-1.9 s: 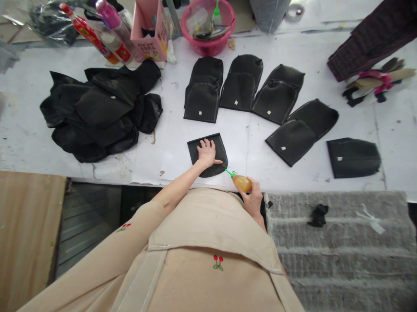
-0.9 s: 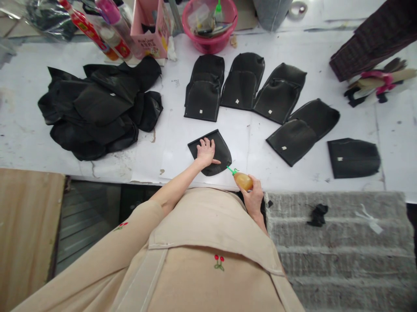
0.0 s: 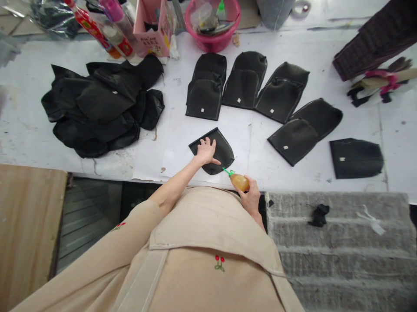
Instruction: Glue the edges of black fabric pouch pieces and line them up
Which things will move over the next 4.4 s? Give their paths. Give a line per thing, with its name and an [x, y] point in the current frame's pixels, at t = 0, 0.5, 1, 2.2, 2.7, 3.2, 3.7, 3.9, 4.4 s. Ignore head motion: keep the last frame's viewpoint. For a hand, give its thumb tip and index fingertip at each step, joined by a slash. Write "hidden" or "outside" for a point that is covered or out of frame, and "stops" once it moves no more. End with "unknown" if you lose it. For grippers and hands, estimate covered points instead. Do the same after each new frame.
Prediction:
amber glue bottle with green nozzle: [239, 182] [234, 183] [231, 182] [252, 183] [247, 185] [247, 185] [248, 183] [244, 184] [237, 185]
left hand: [221, 164]/[214, 140] [217, 166]/[215, 141] [217, 166]/[215, 141] [225, 158]/[214, 145] stops
right hand: [236, 185]/[244, 176] [232, 186]/[238, 178] [228, 185]/[233, 176] [248, 187]/[258, 180] [243, 188]/[252, 181] [244, 187]/[252, 180] [244, 186]/[253, 179] [241, 186]/[249, 179] [234, 188]/[242, 180]

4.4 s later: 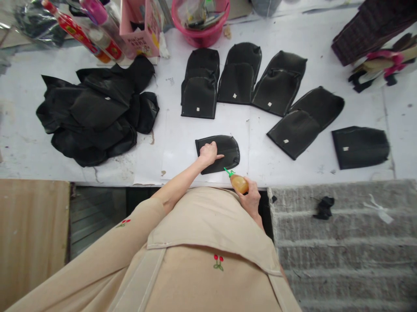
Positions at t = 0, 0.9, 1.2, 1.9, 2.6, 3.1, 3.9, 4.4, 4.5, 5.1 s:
amber glue bottle with green nozzle: [238, 184] [221, 183] [218, 184] [258, 179] [274, 173] [275, 167] [279, 164] [270, 162] [266, 162] [240, 161]
black fabric pouch piece: [218, 153] [218, 154] [218, 154] [219, 155] [226, 139] [237, 89] [235, 101] stops
black fabric pouch piece: [147, 113] [147, 113] [147, 113] [147, 113] [147, 113] [147, 113] [147, 113] [147, 113] [147, 113] [149, 125]
left hand: [224, 154]/[212, 146] [221, 155]/[213, 146] [221, 154]/[213, 146] [202, 155]/[198, 157] [216, 139]/[215, 132] [233, 94]/[227, 83] [234, 118]/[229, 115] [196, 133]/[193, 128] [175, 130]/[171, 122] [149, 133]/[149, 131]
right hand: [236, 186]/[243, 178] [218, 187]/[224, 178] [216, 187]/[220, 178] [266, 181]/[259, 174] [280, 174]/[274, 171] [282, 167]/[276, 166] [286, 164]/[279, 163] [276, 161]/[270, 159] [272, 161]/[267, 159] [244, 159]/[240, 158]

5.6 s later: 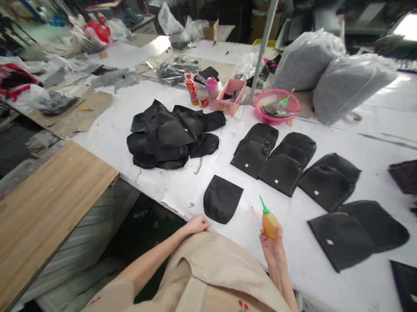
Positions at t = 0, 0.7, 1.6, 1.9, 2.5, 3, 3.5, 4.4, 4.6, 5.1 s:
amber glue bottle with green nozzle: [270, 224] [270, 230] [268, 229] [274, 233] [268, 224] [257, 207] [255, 203] [254, 204] [254, 209] [253, 217]
black fabric pouch piece: [222, 199] [222, 203] [212, 190] [217, 201] [222, 203] stops
left hand: [213, 223]/[208, 225] [216, 214]/[215, 214] [212, 183]/[212, 184] [214, 181]/[215, 182] [232, 195]/[231, 187] [234, 213]/[234, 191] stops
right hand: [278, 227]/[271, 220] [276, 232]/[270, 225] [274, 232]/[268, 227] [281, 235]/[274, 227] [269, 226]/[273, 223] [253, 208]/[262, 202] [252, 204]/[259, 198] [251, 205]/[257, 199] [251, 209]/[257, 203] [251, 219]/[257, 211]

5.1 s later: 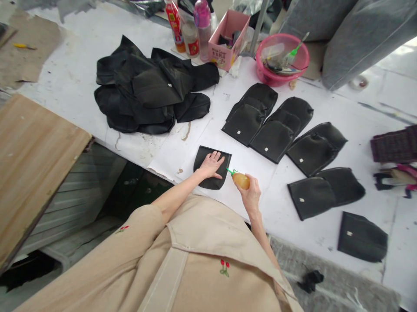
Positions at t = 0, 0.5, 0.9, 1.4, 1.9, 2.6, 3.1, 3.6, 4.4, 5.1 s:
amber glue bottle with green nozzle: [240, 180] [238, 188] [237, 193] [236, 199] [235, 200] [249, 203] [245, 200] [245, 202] [243, 204] [241, 205]
left hand: [221, 178]/[223, 158] [220, 179]/[223, 158] [216, 181]/[224, 157] [216, 181]/[223, 157] [216, 181]/[223, 157] [226, 178]/[224, 154] [229, 176]/[225, 153] [230, 176]/[224, 152] [216, 185]/[222, 160] [217, 185]/[221, 163]
right hand: [238, 181]/[244, 175] [235, 189]/[243, 182] [235, 193]/[241, 186] [232, 200]/[239, 193] [231, 202]/[238, 194] [245, 206]/[254, 200] [241, 203]/[251, 197] [241, 205]/[250, 198] [239, 206]/[248, 199] [237, 206]/[246, 200]

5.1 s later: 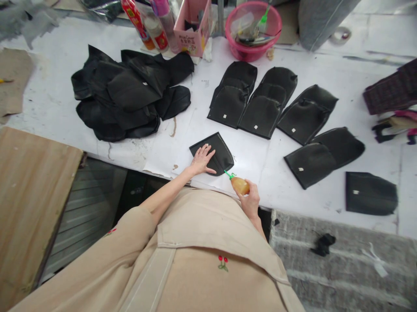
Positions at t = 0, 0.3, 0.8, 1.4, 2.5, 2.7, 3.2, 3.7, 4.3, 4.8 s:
amber glue bottle with green nozzle: [240, 185] [239, 185] [240, 185] [236, 186] [233, 186] [233, 186] [237, 186] [249, 186] [247, 183] [246, 184]
black fabric pouch piece: [212, 155] [212, 155] [213, 154] [213, 154] [214, 153] [214, 152] [214, 152] [221, 152] stops
right hand: [236, 188]/[244, 180] [236, 188]/[244, 181] [236, 188]/[244, 181] [233, 190]/[240, 181] [230, 189]/[237, 181] [229, 189]/[236, 180] [235, 188]/[242, 180] [245, 189]/[256, 183] [243, 186]/[252, 180] [243, 186]/[252, 179]

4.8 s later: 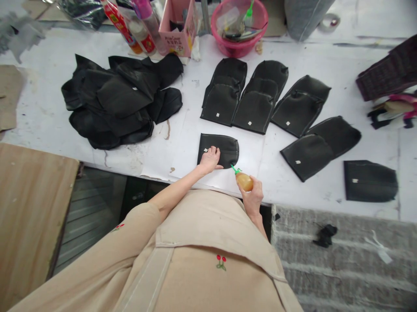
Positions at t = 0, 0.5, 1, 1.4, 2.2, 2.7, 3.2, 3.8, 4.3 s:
amber glue bottle with green nozzle: [244, 181] [242, 181] [235, 182] [228, 182] [217, 180] [248, 185] [272, 192] [293, 203] [309, 197]
black fabric pouch piece: [218, 152] [219, 152] [220, 152] [220, 152] [219, 152] [219, 152] [225, 157] [275, 133] [297, 117]
left hand: [223, 167]/[218, 149] [224, 163]/[218, 152] [223, 162]/[219, 152] [220, 162]/[219, 152] [218, 161]/[219, 151] [203, 152]/[199, 150] [211, 157]/[205, 156] [262, 137]/[262, 128] [287, 122]/[285, 115]
right hand: [240, 183]/[249, 176] [238, 184]/[247, 177] [231, 184]/[240, 177] [224, 184]/[232, 177] [214, 184]/[221, 176] [253, 187]/[249, 183] [279, 193]/[274, 191] [301, 206]/[295, 203] [320, 201]/[308, 195]

